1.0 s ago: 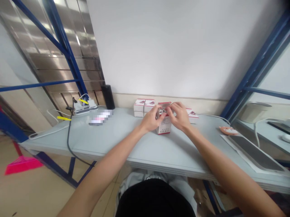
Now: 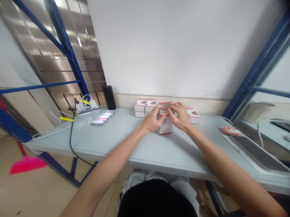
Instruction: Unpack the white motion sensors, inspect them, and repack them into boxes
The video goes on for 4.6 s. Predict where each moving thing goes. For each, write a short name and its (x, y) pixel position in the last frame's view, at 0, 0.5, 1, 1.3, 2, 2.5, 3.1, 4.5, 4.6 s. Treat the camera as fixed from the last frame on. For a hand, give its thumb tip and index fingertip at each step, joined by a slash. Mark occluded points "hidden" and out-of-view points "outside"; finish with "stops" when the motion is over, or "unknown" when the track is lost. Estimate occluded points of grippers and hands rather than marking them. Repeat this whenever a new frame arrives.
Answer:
white and red cardboard box: (166, 122) (165, 121) (161, 114) (161, 115) (164, 118) (164, 118) (164, 117) (163, 120) (163, 120)
small white mounting piece: hidden (180, 126) (180, 123) (176, 103) (167, 110) hidden hidden hidden hidden
left hand: (167, 114)/(164, 111) (166, 113)/(163, 109) (163, 111)/(160, 107) (163, 112)/(160, 107) (166, 114)/(164, 108) (166, 114)/(164, 107) (165, 114)/(163, 107) (161, 111)/(163, 101) (162, 111)/(164, 103)
right hand: (168, 110)/(166, 113) (176, 106)/(171, 103) (178, 127)/(177, 125) (177, 106)/(173, 102) (172, 110)/(166, 108) (169, 110)/(166, 108) (168, 109)/(169, 113) (162, 114)/(168, 99) (163, 114)/(166, 101)

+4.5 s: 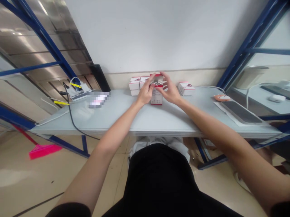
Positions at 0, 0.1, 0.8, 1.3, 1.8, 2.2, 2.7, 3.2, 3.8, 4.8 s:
white and red cardboard box: (157, 93) (157, 94) (157, 95) (157, 95) (158, 95) (156, 94) (151, 89) (152, 79) (132, 76) (133, 75)
left hand: (155, 84)/(155, 74) (155, 84)/(157, 76) (156, 86)/(156, 83) (156, 85)/(156, 84) (156, 84)/(156, 84) (154, 83)/(156, 83) (140, 78)/(144, 81) (133, 86)/(129, 81) (131, 92)/(127, 83) (131, 87)/(128, 79)
right hand: (156, 88)/(160, 72) (156, 87)/(159, 74) (158, 86)/(158, 81) (158, 85)/(159, 83) (158, 83)/(160, 83) (157, 82)/(159, 84) (149, 100)/(154, 82) (154, 92)/(157, 76) (132, 82)/(130, 77) (182, 85)/(184, 86)

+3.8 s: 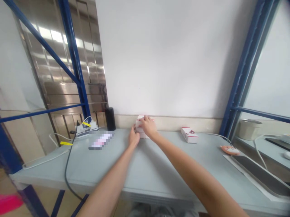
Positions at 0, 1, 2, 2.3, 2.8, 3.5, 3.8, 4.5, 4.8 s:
white and red cardboard box: (189, 135) (190, 132) (167, 137) (169, 137) (171, 139) (164, 138) (163, 139) (167, 134) (166, 135)
left hand: (138, 134)/(135, 125) (138, 129)/(136, 121) (156, 137)/(158, 127) (159, 134)/(160, 129) (162, 134)/(161, 128) (151, 126)/(154, 128) (147, 125)/(151, 128) (163, 134)/(165, 131) (164, 134)/(166, 132)
right hand: (140, 126)/(139, 121) (188, 131)/(190, 131) (171, 140)/(169, 134) (174, 134)/(170, 135) (174, 132)/(168, 137) (169, 146)/(166, 137) (168, 146)/(165, 138) (177, 134)/(173, 125) (178, 136)/(170, 133)

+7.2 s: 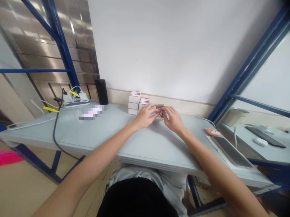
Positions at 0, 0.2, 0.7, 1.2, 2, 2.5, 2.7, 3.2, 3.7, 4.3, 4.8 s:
left hand: (158, 114)/(160, 112) (158, 114)/(159, 113) (159, 116)/(161, 114) (158, 109)/(158, 107) (154, 121)/(154, 110) (159, 122)/(158, 107) (159, 122)/(158, 108) (158, 121)/(159, 108) stops

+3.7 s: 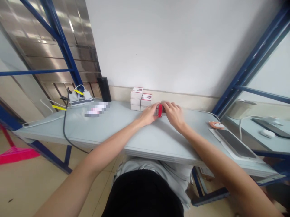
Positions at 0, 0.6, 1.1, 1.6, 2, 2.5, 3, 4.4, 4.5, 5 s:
white and red cardboard box: (160, 110) (158, 109) (159, 109) (151, 101) (149, 99) (150, 99) (156, 108) (161, 108) stops
white mounting bracket: hidden hidden hidden (151, 115) (157, 114) (164, 114) hidden hidden hidden (165, 115)
left hand: (159, 116)/(161, 103) (159, 115)/(160, 103) (158, 115)/(159, 103) (157, 105)/(148, 95) (156, 104)/(146, 93) (155, 105)/(148, 93) (157, 113)/(158, 101) (161, 116)/(164, 102) stops
right hand: (167, 109)/(163, 106) (165, 109)/(160, 107) (165, 111)/(160, 107) (170, 110)/(167, 107) (153, 120)/(150, 114) (163, 114)/(160, 112) (163, 108)/(160, 109) (167, 108)/(164, 106) (167, 107)/(164, 104) (171, 104)/(170, 104)

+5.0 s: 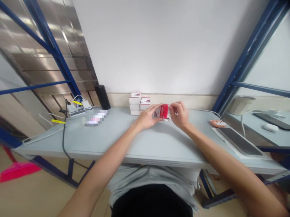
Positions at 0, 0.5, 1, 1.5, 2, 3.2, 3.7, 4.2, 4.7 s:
white and red cardboard box: (161, 112) (155, 112) (156, 110) (155, 106) stops
white motion sensor: hidden (172, 105) (175, 105) (166, 113) (166, 117) (161, 118) (161, 119) (164, 120) (164, 121)
clear plastic bag: hidden (179, 103) (180, 104) (168, 109) (168, 113) (162, 114) (166, 115) (175, 110) (182, 112)
left hand: (163, 120)/(163, 104) (159, 114)/(153, 102) (152, 116)/(152, 111) (169, 120)/(163, 109) (168, 118)/(166, 114) (158, 114)/(166, 117) (159, 114)/(162, 110) (160, 113)/(167, 117) (161, 115)/(166, 122)
right hand: (171, 108)/(170, 107) (189, 97)/(187, 95) (187, 96)/(187, 99) (172, 102)/(173, 104) (169, 103)/(172, 111) (172, 104)/(168, 106) (165, 108)/(165, 111) (178, 99)/(178, 103) (183, 98)/(185, 103)

